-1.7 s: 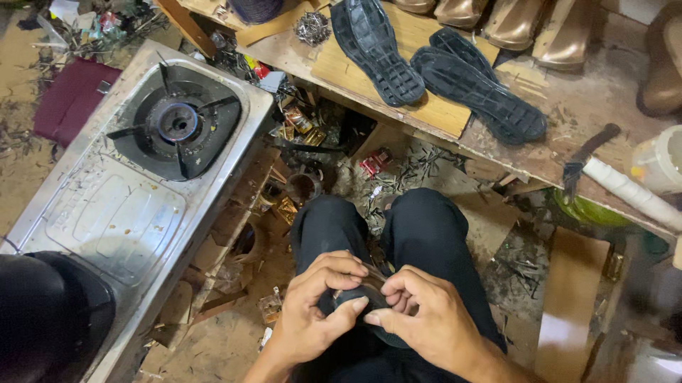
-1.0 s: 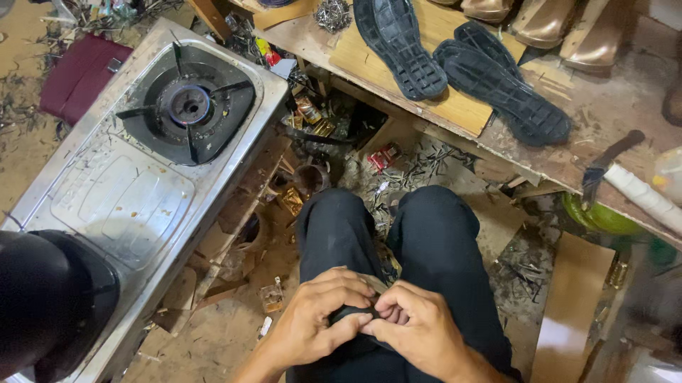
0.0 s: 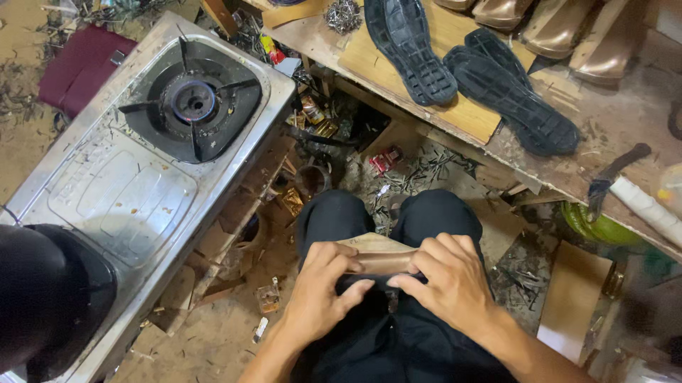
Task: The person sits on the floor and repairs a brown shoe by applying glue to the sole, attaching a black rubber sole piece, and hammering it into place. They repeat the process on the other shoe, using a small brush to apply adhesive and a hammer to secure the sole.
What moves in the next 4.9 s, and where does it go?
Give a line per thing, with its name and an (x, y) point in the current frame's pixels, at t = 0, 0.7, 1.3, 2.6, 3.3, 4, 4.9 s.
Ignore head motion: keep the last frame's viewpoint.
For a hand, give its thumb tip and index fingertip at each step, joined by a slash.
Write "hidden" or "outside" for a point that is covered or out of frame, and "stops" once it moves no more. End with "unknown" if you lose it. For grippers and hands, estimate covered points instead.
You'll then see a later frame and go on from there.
bronze shoe with black sole: (378, 264) (412, 271) (409, 273) (409, 275) (420, 236) (368, 273) (397, 276)
left hand: (367, 288)/(358, 269) (421, 275)/(417, 239) (421, 288)/(423, 250) (414, 300)/(426, 258) (421, 270)/(403, 214) (327, 287)/(319, 264) (386, 302)/(394, 261)
right hand: (394, 283)/(419, 273) (450, 280)/(456, 255) (452, 280)/(462, 271) (461, 296)/(458, 276) (477, 269)/(480, 237) (404, 294)/(409, 256) (419, 301)/(430, 287)

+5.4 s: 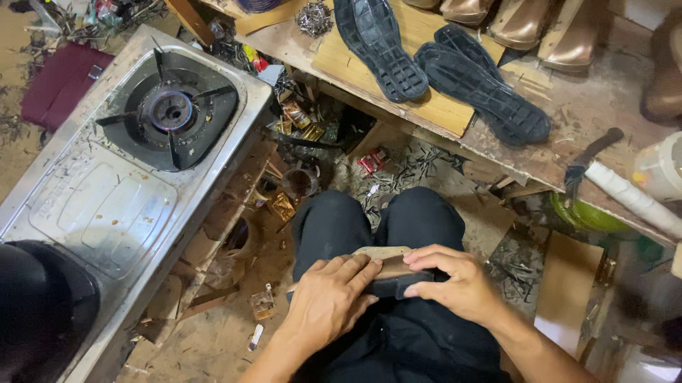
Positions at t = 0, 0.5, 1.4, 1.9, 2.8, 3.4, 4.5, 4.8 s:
bronze shoe with black sole: (378, 274) (376, 276) (379, 275) (237, 71) (195, 69) (185, 132) (390, 326) (393, 323)
hammer with white-wrapped handle: (615, 185) (615, 185) (615, 185) hidden hidden hidden (591, 239) (484, 339)
left hand: (372, 302)/(376, 263) (382, 298)/(378, 266) (362, 302)/(373, 272) (319, 223)/(313, 208) (310, 217)/(307, 207) (282, 216)/(268, 188) (384, 258)/(384, 249) (386, 242)/(395, 246)
right hand: (414, 294)/(415, 272) (417, 296)/(412, 273) (417, 263)/(392, 264) (276, 80)/(280, 60) (203, 54)/(209, 42) (231, 123)/(230, 103) (605, 210)/(622, 170) (463, 317)/(459, 282)

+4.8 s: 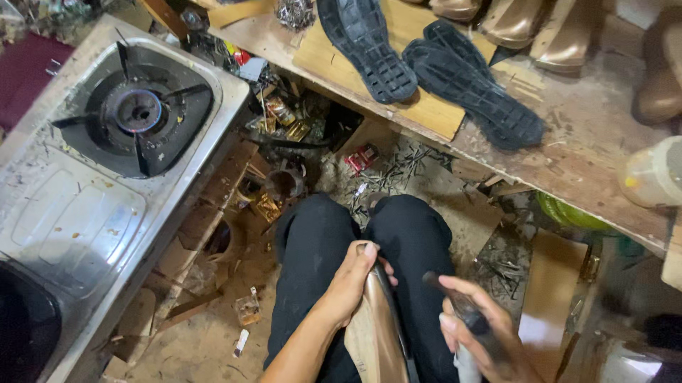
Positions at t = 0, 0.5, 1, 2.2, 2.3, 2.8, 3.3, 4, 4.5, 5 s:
bronze shoe with black sole: (377, 330) (376, 315) (377, 310) (418, 362) (419, 372) (377, 378) (430, 357) (366, 287) (372, 289) (378, 291)
hammer with white-wrapped handle: (469, 346) (448, 309) (443, 296) (515, 369) outside outside outside outside outside (456, 353)
left hand: (369, 245)/(379, 249) (385, 246)/(388, 253) (412, 289)/(386, 251) (417, 347)/(426, 330) (418, 359)/(425, 346) outside/(445, 380) outside/(452, 363) (354, 284)/(398, 299) (358, 295)/(402, 308) (361, 293)/(403, 308)
right hand: (449, 322)/(444, 285) (433, 307)/(421, 293) (436, 294)/(428, 288) (480, 367)/(470, 345) (477, 378)/(470, 350) outside/(475, 360) (498, 376)/(477, 335) (438, 381)/(437, 349) (415, 377)/(422, 359) (417, 351)/(411, 356)

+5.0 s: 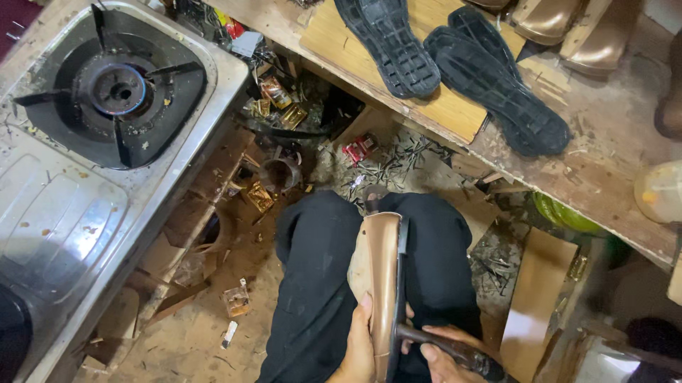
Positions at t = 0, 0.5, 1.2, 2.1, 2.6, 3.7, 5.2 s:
bronze shoe with black sole: (379, 293) (378, 294) (387, 341) (387, 319) (394, 321) outside (386, 307)
hammer with white-wrapped handle: (460, 362) (450, 328) (470, 348) (478, 320) (486, 301) outside (422, 382)
left hand: (362, 295)/(405, 311) (367, 301)/(395, 303) (382, 283)/(389, 269) (397, 264)/(395, 270) (405, 270)/(393, 279) outside (376, 328)/(391, 291)
right hand: (415, 352)/(408, 355) (434, 294)/(427, 295) (455, 322)/(438, 315) (450, 302)/(433, 295) (442, 292)/(440, 297) outside/(431, 380) outside

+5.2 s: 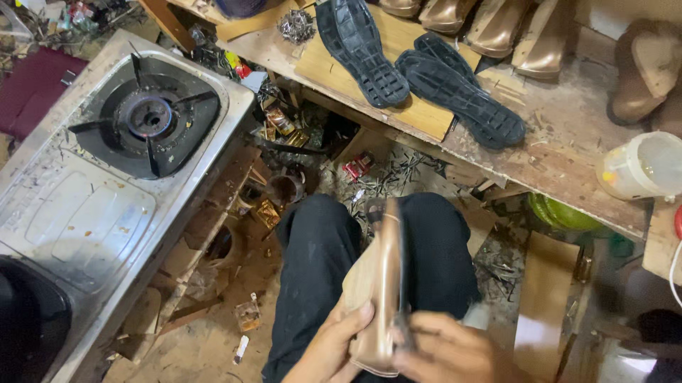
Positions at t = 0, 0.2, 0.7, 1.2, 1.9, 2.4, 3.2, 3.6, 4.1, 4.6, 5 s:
bronze shoe with black sole: (378, 289) (379, 284) (378, 288) (379, 294) (377, 284) (376, 282) (375, 296) (382, 293) (386, 251) (365, 248) (370, 299)
hammer with white-wrapped handle: (410, 346) (476, 353) (475, 358) (467, 338) (474, 346) (469, 359) (442, 339) (479, 331) (469, 338) (472, 296) (474, 328)
left hand: (369, 305)/(384, 277) (376, 294)/(390, 283) (381, 306)/(381, 287) (384, 317)/(378, 294) (379, 302)/(376, 283) (386, 305)/(379, 286) (376, 311)/(378, 292) (384, 314)/(381, 279) (346, 282)/(342, 243) (326, 262)/(316, 215) (369, 284)/(372, 246)
right hand: (414, 380)/(411, 358) (446, 333)/(429, 313) (436, 351)/(430, 338) (438, 319)/(431, 319) (445, 323)/(439, 322) (430, 344)/(430, 349) (420, 333)/(406, 313) (441, 327)/(434, 296) (445, 343)/(434, 310) (432, 293)/(420, 265) (450, 328)/(427, 317)

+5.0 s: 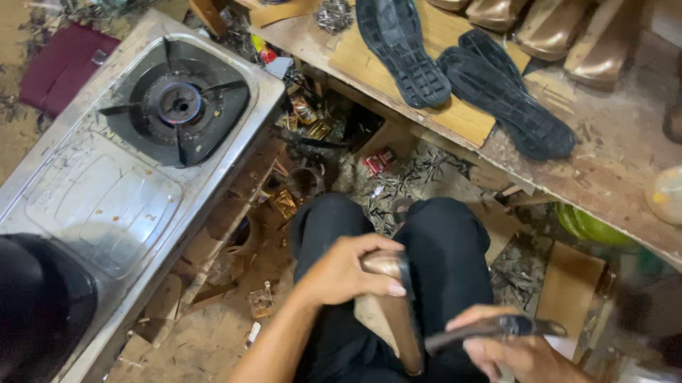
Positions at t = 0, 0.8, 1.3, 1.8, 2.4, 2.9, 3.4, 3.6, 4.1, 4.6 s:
bronze shoe with black sole: (392, 309) (403, 312) (405, 314) (406, 306) (398, 235) (408, 267) (412, 257) stops
hammer with white-wrapped handle: (502, 349) (492, 313) (498, 314) (495, 306) (460, 338) (448, 306) outside (462, 299) (455, 309) outside
left hand: (392, 293)/(397, 253) (419, 271)/(422, 265) (425, 259)/(427, 271) (427, 264)/(429, 256) (365, 277)/(357, 210) (364, 307)/(373, 244) (383, 276)/(396, 228) (389, 258)/(399, 229) stops
right hand: (475, 347)/(450, 331) (460, 288)/(451, 287) (474, 285)/(477, 300) (471, 277)/(470, 298) (462, 338)/(467, 318) (430, 317)/(432, 277) outside (456, 321)/(462, 294) (456, 326)/(466, 298) outside/(531, 356)

